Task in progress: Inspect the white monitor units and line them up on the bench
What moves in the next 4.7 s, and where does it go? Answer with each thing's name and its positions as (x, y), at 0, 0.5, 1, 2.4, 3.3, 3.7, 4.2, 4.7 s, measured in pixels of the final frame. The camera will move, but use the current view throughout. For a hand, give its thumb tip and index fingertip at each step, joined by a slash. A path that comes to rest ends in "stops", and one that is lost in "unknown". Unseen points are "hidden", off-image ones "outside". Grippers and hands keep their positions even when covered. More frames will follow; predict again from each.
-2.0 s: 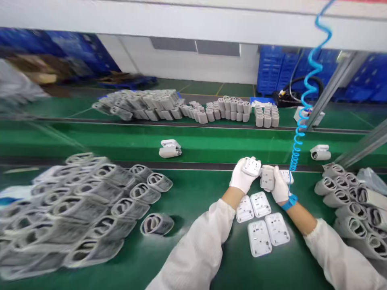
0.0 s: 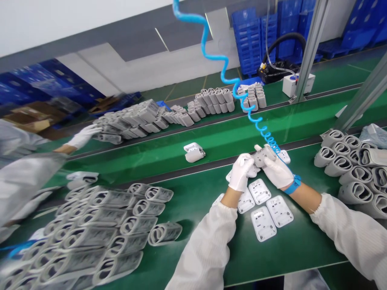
right hand: (263, 160)/(263, 167) (257, 165)/(258, 152) (264, 162)/(257, 162) (258, 165)/(259, 155) (259, 166)/(260, 156) (258, 167)/(259, 156) (258, 163)/(258, 156) (253, 168)/(256, 153)

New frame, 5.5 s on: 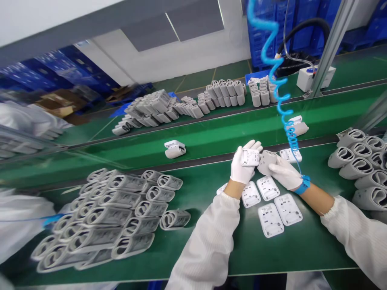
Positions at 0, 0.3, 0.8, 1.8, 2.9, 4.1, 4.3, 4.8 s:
white monitor unit: (250, 158) (253, 158) (256, 160) (259, 163) (259, 161) (260, 161) (260, 161) (259, 158)
left hand: (241, 143)/(254, 142) (248, 147)/(257, 142) (252, 151)/(261, 144) (257, 154)/(262, 148) (260, 163)/(266, 150) (267, 164)/(266, 148) (267, 167)/(267, 149) (260, 155)/(257, 142)
right hand: (268, 165)/(260, 153) (265, 165)/(261, 152) (265, 165)/(261, 152) (262, 161)/(259, 154) (262, 166)/(260, 156) (260, 167)/(260, 155) (259, 168)/(260, 156) (264, 167)/(263, 151)

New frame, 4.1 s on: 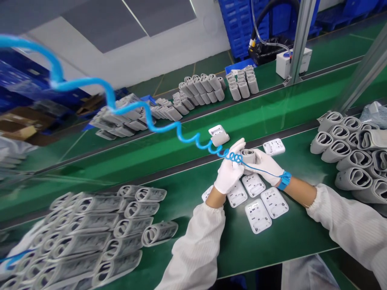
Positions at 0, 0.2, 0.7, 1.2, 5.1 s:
white monitor unit: (241, 159) (241, 159) (237, 156) (238, 159) (233, 129)
rolled grey cuff: (248, 160) (248, 159) (249, 155) (250, 159) (243, 132)
left hand: (246, 161)/(245, 143) (248, 164)/(246, 145) (239, 152)/(237, 138) (249, 158)/(250, 150) (218, 148)/(227, 143)
right hand: (241, 165)/(242, 152) (240, 166)/(243, 153) (246, 164)/(244, 147) (252, 166)/(238, 156) (243, 125)/(243, 121)

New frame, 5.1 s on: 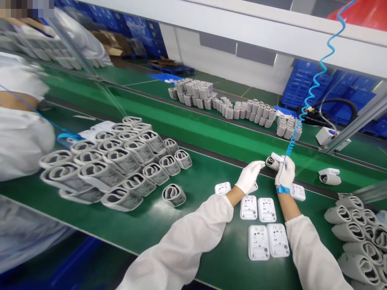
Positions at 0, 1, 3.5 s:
white monitor unit: (277, 159) hidden (332, 175)
rolled grey cuff: (273, 164) (279, 161) (332, 183)
white monitor unit: (223, 189) (223, 189) (207, 195)
rolled grey cuff: (174, 195) (174, 195) (227, 182)
left hand: (260, 164)/(265, 164) (259, 185)/(265, 180) (202, 189)/(201, 183)
right hand: (283, 160)/(281, 157) (277, 161)/(282, 153) (236, 177)/(230, 176)

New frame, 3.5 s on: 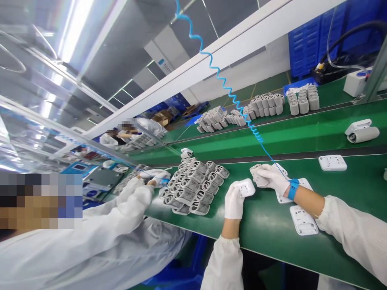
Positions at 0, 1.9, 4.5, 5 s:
white monitor unit: (245, 188) hidden (253, 186) (257, 191)
rolled grey cuff: (259, 174) (252, 180) (254, 195) (250, 188)
right hand: (258, 168)/(254, 168) (249, 190)/(247, 179) unknown

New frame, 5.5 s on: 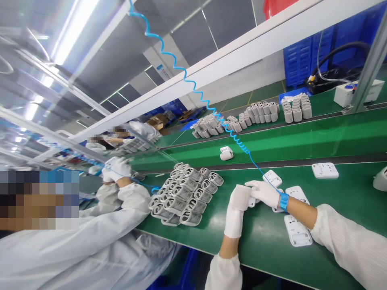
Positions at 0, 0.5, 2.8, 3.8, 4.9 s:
white monitor unit: (250, 201) (250, 193) outside stops
rolled grey cuff: (241, 197) (243, 198) outside stops
row of rolled grey cuffs: (203, 197) (203, 197) (236, 199) (233, 206) (233, 207)
left hand: (243, 196)/(240, 186) (253, 207)/(234, 189) (239, 200)/(239, 187) (201, 183)/(194, 177) unknown

